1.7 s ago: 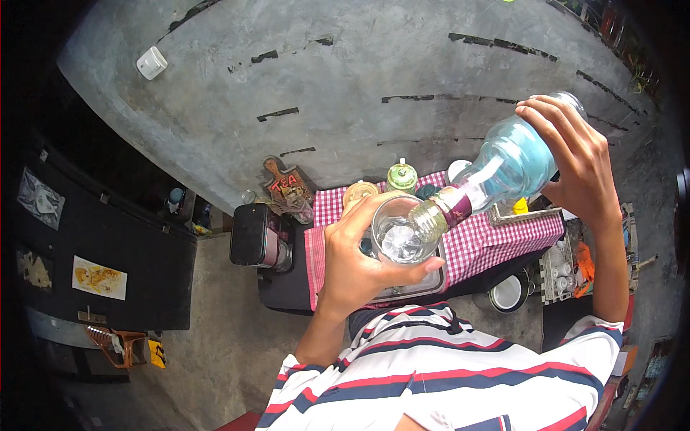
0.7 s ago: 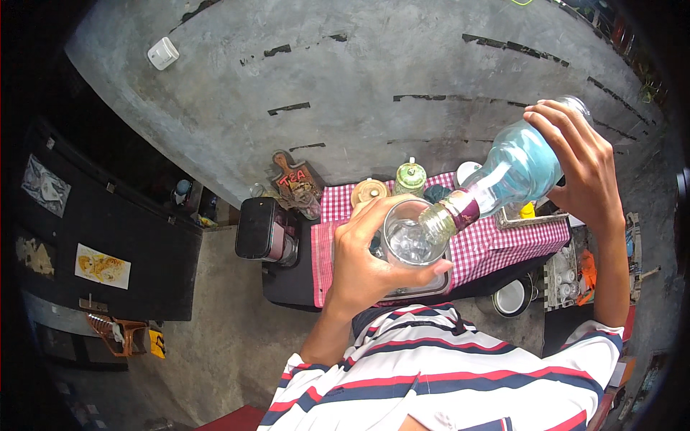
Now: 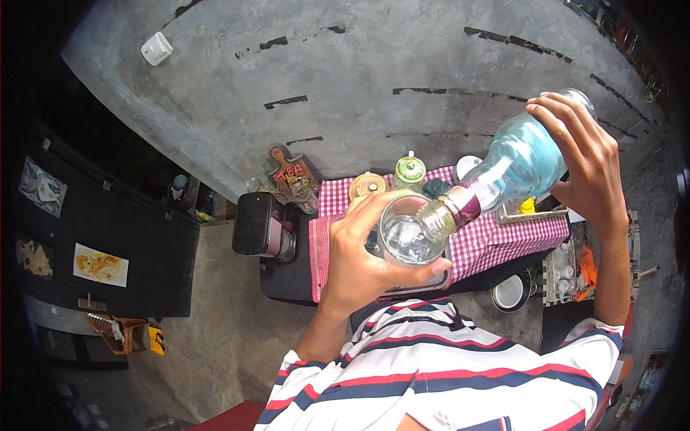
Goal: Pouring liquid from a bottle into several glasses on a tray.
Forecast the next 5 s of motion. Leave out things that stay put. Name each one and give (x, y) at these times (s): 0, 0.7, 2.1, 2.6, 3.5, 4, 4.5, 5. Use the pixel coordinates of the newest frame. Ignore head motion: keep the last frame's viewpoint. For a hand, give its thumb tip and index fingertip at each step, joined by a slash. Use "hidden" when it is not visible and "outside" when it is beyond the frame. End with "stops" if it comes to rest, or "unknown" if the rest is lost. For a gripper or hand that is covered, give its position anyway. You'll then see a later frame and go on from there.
clear glass bottle with pink neck label: (516, 165) (496, 154) (322, 175) (322, 191) stops
small clear drinking glass: (412, 231) (399, 225) (280, 268) (267, 272) (298, 268) (347, 278) (380, 287) (406, 270)
left hand: (442, 262)/(413, 206) (427, 256)/(394, 194) (299, 270)/(277, 252) (285, 275)/(267, 257) (316, 276)/(300, 251) (362, 287)/(351, 262) (393, 296)/(385, 270) (404, 290)/(391, 259)
right hand: (543, 160)/(528, 109) (526, 149)/(503, 98) (324, 192)/(332, 167) (324, 203)/(332, 181) (335, 224)/(337, 217) (356, 262)/(351, 280) (384, 275)/(374, 282) (413, 260)/(402, 268)

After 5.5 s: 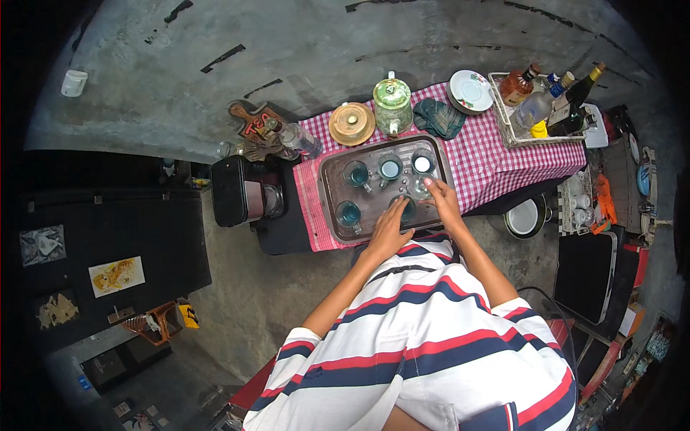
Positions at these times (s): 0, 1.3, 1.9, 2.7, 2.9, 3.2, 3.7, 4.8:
small clear drinking glass: (422, 186) (430, 155) (425, 157) (426, 160) (425, 164) (425, 163) (425, 160) (366, 219)
left hand: (413, 231)/(405, 198) (404, 223)/(399, 194) (405, 221)/(398, 194) (405, 210)/(403, 189) (401, 209)/(399, 190) (398, 209)/(395, 190) (393, 209)/(384, 189) (380, 229)/(361, 201)
right hand: (427, 180)/(423, 181) (422, 158)/(435, 140) (420, 163)/(435, 136) (423, 171)/(437, 142) (419, 175)/(434, 146) (416, 172)/(431, 142) (415, 166)/(426, 148) (381, 206)/(374, 217)

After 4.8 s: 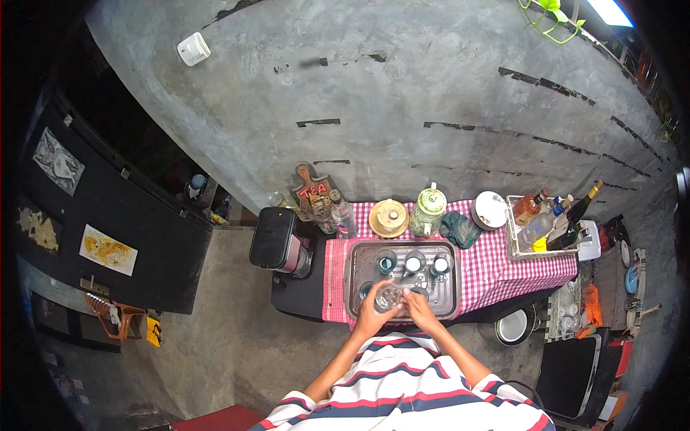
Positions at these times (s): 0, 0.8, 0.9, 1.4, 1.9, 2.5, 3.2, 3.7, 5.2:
clear glass bottle with pink neck label: (343, 215) (343, 215) (343, 215) (343, 215) (343, 214) (345, 214) (347, 197) (379, 218) (457, 232)
small clear drinking glass: (388, 297) (357, 281) (353, 277) (341, 275) (336, 279) (332, 279) (323, 264) (318, 254) (367, 266)
left hand: (400, 307)/(389, 281) (371, 289)/(358, 265) (368, 286)/(354, 261) (356, 282)/(341, 260) (350, 285)/(335, 265) (346, 285)/(331, 265) (336, 273)/(321, 248) (339, 260)/(319, 235) (385, 281)/(374, 246)
right hand: (404, 289)/(393, 298) (378, 351)/(376, 347) (377, 349)/(375, 344) (365, 245)/(365, 243) (339, 214)/(349, 198) (340, 200)/(345, 206) (340, 174)/(345, 186) (351, 234)/(350, 220) (406, 266)/(408, 254)

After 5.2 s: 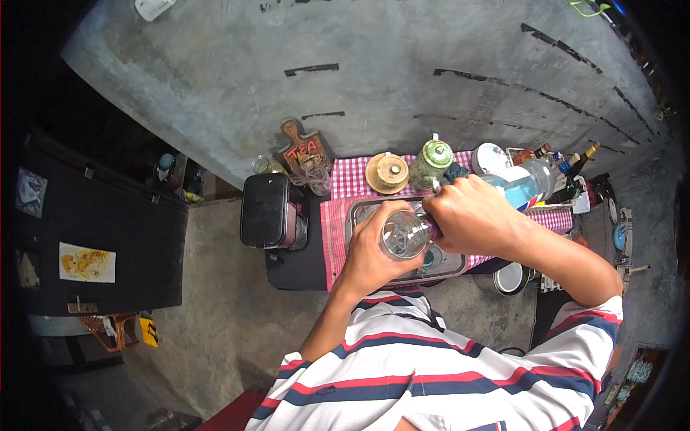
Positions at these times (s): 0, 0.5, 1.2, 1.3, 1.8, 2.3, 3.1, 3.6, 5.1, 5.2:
clear glass bottle with pink neck label: (501, 192) (510, 196) (512, 206) (513, 208) (516, 209) (516, 209) (514, 209) (515, 209) (510, 208) (508, 207)
small clear drinking glass: (402, 235) (409, 235) (413, 245) (412, 249) stops
left hand: (424, 250)/(410, 211) (430, 250)/(416, 212) (432, 261)/(418, 222) (432, 265)/(418, 225) (432, 268)/(420, 226) (432, 271)/(419, 230) (430, 271)/(418, 230) (432, 271)/(418, 231) (429, 269)/(417, 228) (427, 268)/(416, 227)
right hand: (446, 231)/(446, 216) (452, 228)/(454, 215) (449, 239)/(452, 227) (449, 239)/(455, 231) (448, 243)/(454, 232) (446, 245)/(452, 233) (445, 244)/(451, 234) (450, 244)/(449, 236) stops

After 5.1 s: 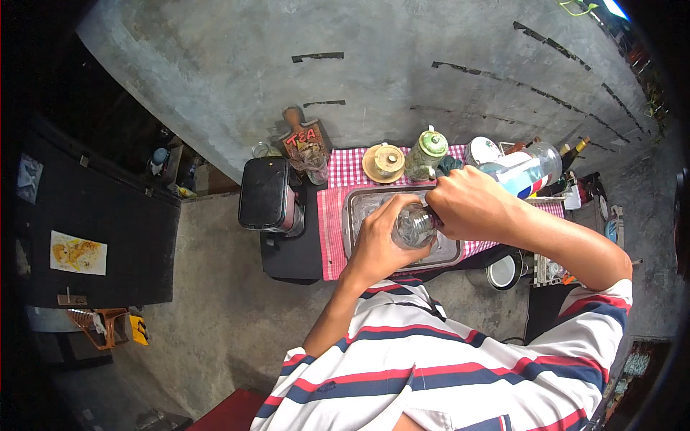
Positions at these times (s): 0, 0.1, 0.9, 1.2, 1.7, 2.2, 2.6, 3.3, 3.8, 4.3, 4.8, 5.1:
clear glass bottle with pink neck label: (507, 179) (505, 178) (484, 178) (431, 188) (396, 170) (362, 156) (346, 157) stops
small clear drinking glass: (413, 226) (413, 225) (401, 222) (370, 219) (317, 243) (321, 251) (321, 261) (327, 265) (338, 260) (384, 241) (401, 238) (414, 232)
left hand: (431, 242)/(420, 202) (429, 242)/(418, 201) (420, 237)/(404, 200) (395, 228)/(372, 196) (349, 246)/(317, 218) (349, 255)/(317, 230) (350, 265)/(318, 243) (353, 270)/(324, 248) (365, 266)/(336, 242) (404, 248)/(384, 220) (419, 243)/(404, 219) (431, 241)/(418, 212)
right hand: (448, 216)/(448, 209) (447, 215)/(447, 208) (432, 208)/(435, 202) (410, 197)/(407, 185) (382, 137)/(393, 152) (351, 126)/(355, 136) (334, 134)/(341, 144) (328, 151)/(335, 147) (359, 182)/(376, 151) (393, 219)/(383, 235) (411, 223)/(391, 236) (421, 222)/(408, 229)

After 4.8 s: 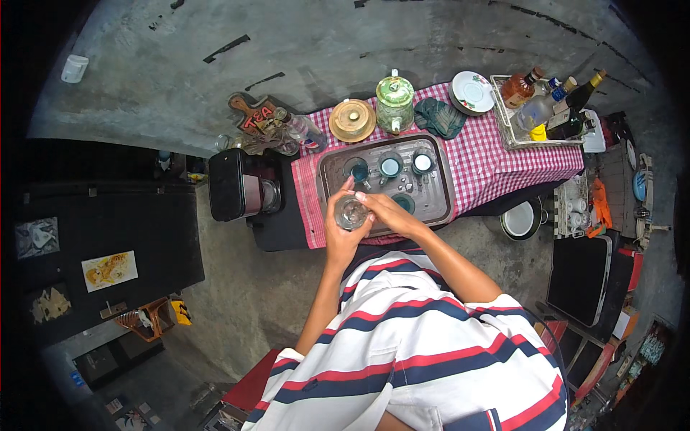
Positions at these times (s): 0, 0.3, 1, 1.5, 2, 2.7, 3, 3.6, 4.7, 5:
small clear drinking glass: (351, 212) (374, 200) (398, 163) (395, 156) stops
left hand: (373, 216)/(352, 191) (392, 210)/(374, 178) (381, 206)/(363, 182) (378, 202)/(365, 181) (379, 202)/(366, 181) (379, 201)/(366, 180) (378, 202)/(366, 181) (374, 205)/(361, 185) (362, 216)/(336, 199) (364, 215)/(340, 199)
right hand: (358, 196)/(348, 208) (381, 187)/(373, 194) (403, 156)/(407, 152) (392, 157)/(401, 143) (390, 163)/(394, 140) (388, 168)/(390, 139) (390, 170)/(393, 139) (389, 169)/(394, 137) stops

